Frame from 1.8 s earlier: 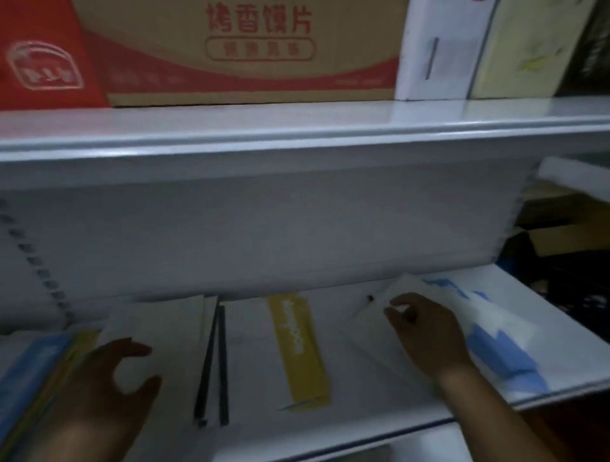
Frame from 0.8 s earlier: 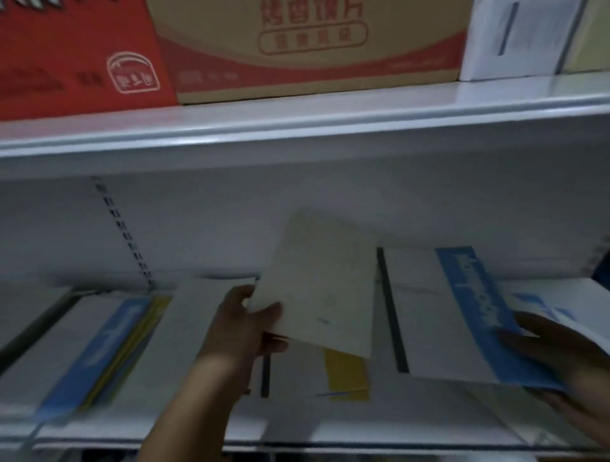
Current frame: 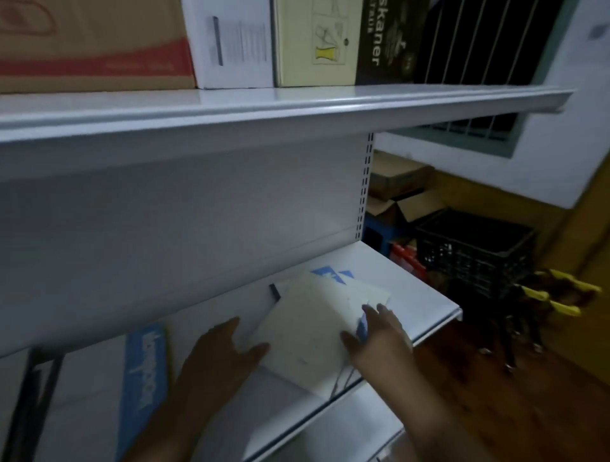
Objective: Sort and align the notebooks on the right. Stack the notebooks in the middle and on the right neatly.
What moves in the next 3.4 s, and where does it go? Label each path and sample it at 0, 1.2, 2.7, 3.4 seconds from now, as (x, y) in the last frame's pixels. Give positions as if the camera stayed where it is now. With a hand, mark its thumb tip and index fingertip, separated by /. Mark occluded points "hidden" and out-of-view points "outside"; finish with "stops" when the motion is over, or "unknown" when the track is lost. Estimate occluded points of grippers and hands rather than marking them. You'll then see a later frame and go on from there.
cream notebook: (310, 333) outside hidden hidden
white notebook with blue stripe: (360, 326) (97, 412) hidden hidden
cream notebook: hidden (333, 319) outside outside
white notebook with blue stripe: hidden (367, 345) (89, 424) (104, 407)
stack of cream notebooks: (11, 405) (11, 405) (11, 405) outside
stack of blue-striped notebooks: (100, 408) (100, 408) (100, 408) (121, 407)
left hand: (265, 342)/(236, 319) (101, 399)/(75, 366) outside outside
right hand: (341, 328)/(363, 303) (253, 339)/(257, 332) (132, 428)/(155, 408) (129, 414)/(157, 382)

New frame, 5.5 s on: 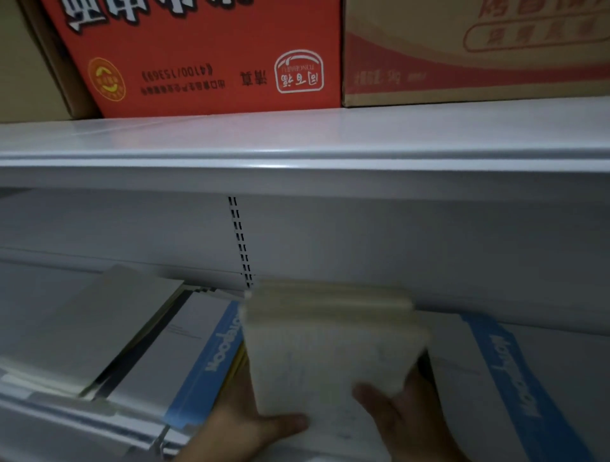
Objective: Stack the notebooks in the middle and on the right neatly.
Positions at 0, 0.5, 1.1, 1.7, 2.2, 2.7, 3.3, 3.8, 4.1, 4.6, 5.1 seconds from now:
stack of cream notebooks: (332, 362) (332, 347) stops
stack of blue-striped notebooks: (176, 357) (176, 357) (192, 357) (184, 345) (569, 346) outside outside outside outside stops
stack of blue-striped notebooks: (496, 391) (496, 391) (496, 391) (496, 391) (496, 391) (496, 391) (496, 391) (496, 391) (496, 391) (462, 395) (483, 390)
left hand: (319, 431)/(291, 348) (270, 315)/(266, 329) (165, 386)/(162, 374) (175, 343)/(143, 282) (542, 372)/(512, 333) outside outside outside outside (465, 378)/(398, 343) (503, 371)/(480, 361)
right hand: (361, 398)/(358, 342) (343, 315)/(361, 322) (208, 360)/(222, 346) (187, 382)/(214, 341) outside outside outside outside outside (519, 383)/(509, 360) (534, 393)/(536, 365)

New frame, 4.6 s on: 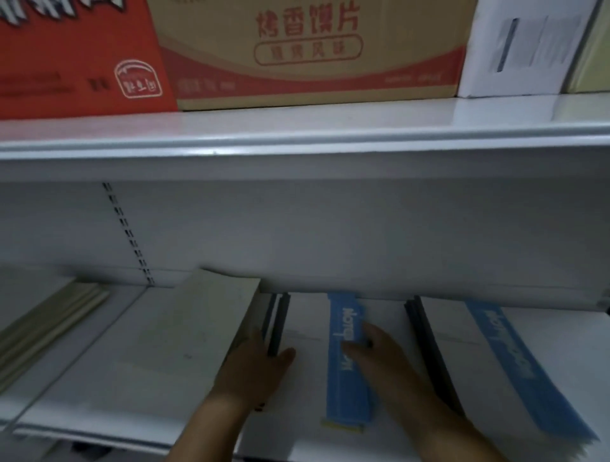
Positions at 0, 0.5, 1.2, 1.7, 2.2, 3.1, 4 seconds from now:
stack of blue-striped notebooks: (496, 367) (496, 367) (496, 367) (496, 367) (496, 367) (515, 354) (487, 366)
stack of blue-striped notebooks: (315, 360) (325, 354) (328, 323) (333, 317) (348, 360) (379, 354) (386, 355)
left hand: (296, 342)/(257, 319) (322, 333)/(317, 328) (328, 342)/(312, 309) (325, 332)/(310, 300) (318, 352)/(322, 362) (345, 340)/(340, 328) (345, 333)/(351, 344)
right hand: (335, 342)/(344, 326) (348, 350)/(354, 327) (374, 306)/(370, 299) (388, 301)/(380, 282) (512, 329)/(523, 315) (542, 354)/(544, 347) (517, 375)/(517, 352)

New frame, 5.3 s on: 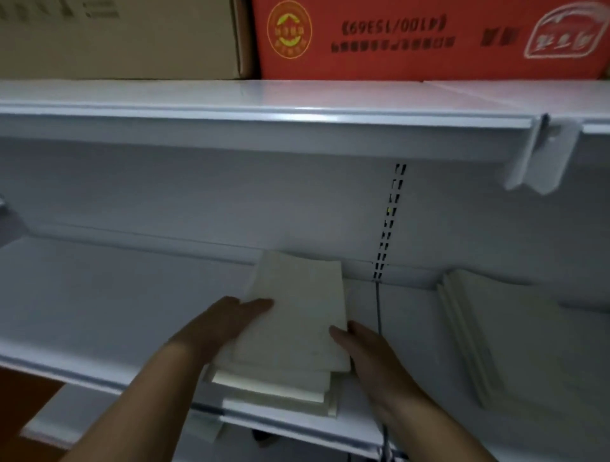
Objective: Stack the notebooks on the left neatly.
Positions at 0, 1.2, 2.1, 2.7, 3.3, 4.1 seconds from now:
stack of cream notebooks: (288, 324) (320, 298) (316, 296) (320, 299) (331, 309) (336, 309)
left hand: (278, 299)/(266, 316) (305, 327)/(285, 286) (301, 317)/(284, 268) (292, 352)/(288, 280) (312, 299)/(310, 310) (303, 287)/(296, 314)
right hand: (326, 327)/(322, 323) (322, 305)/(364, 268) (365, 228)/(357, 224) (362, 264)/(357, 260) (354, 282)/(353, 306) (361, 316)/(358, 303)

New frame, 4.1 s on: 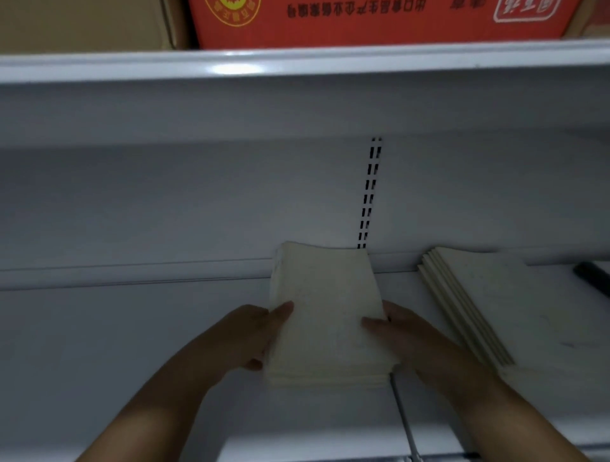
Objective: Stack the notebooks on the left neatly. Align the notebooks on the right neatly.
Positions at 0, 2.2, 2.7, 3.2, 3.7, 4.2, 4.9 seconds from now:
stack of cream notebooks: (510, 310) (437, 311) stops
stack of blue-striped notebooks: (596, 278) (596, 278) (596, 278) (596, 278) outside (512, 310) (520, 308)
stack of cream notebooks: (326, 312) (331, 314) (336, 305) stops
left hand: (291, 299)/(285, 329) (300, 292)/(305, 309) unknown
right hand: (359, 317)/(351, 303) (460, 308)/(444, 283) (554, 281)/(544, 265) outside outside outside outside

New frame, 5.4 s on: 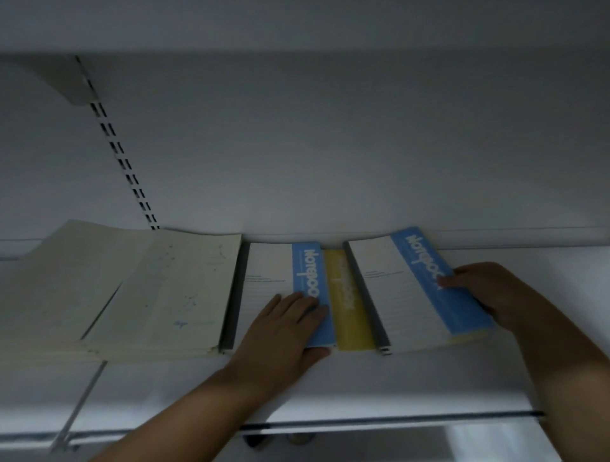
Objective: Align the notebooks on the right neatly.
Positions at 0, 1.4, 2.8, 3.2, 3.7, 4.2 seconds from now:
stack of blue-striped notebooks: (415, 291) (425, 288) (417, 296) (369, 291) (368, 290) (373, 288)
left hand: (328, 354)/(321, 318) (276, 326)/(291, 289) (273, 329)/(291, 296) (271, 330)/(290, 301) (339, 339)/(333, 300) (285, 348)/(286, 313)
right hand: (435, 287)/(439, 290) (325, 279)/(321, 264) (440, 306)/(448, 285) (395, 297)/(402, 284) (391, 299)/(404, 273) (392, 297)/(401, 275)

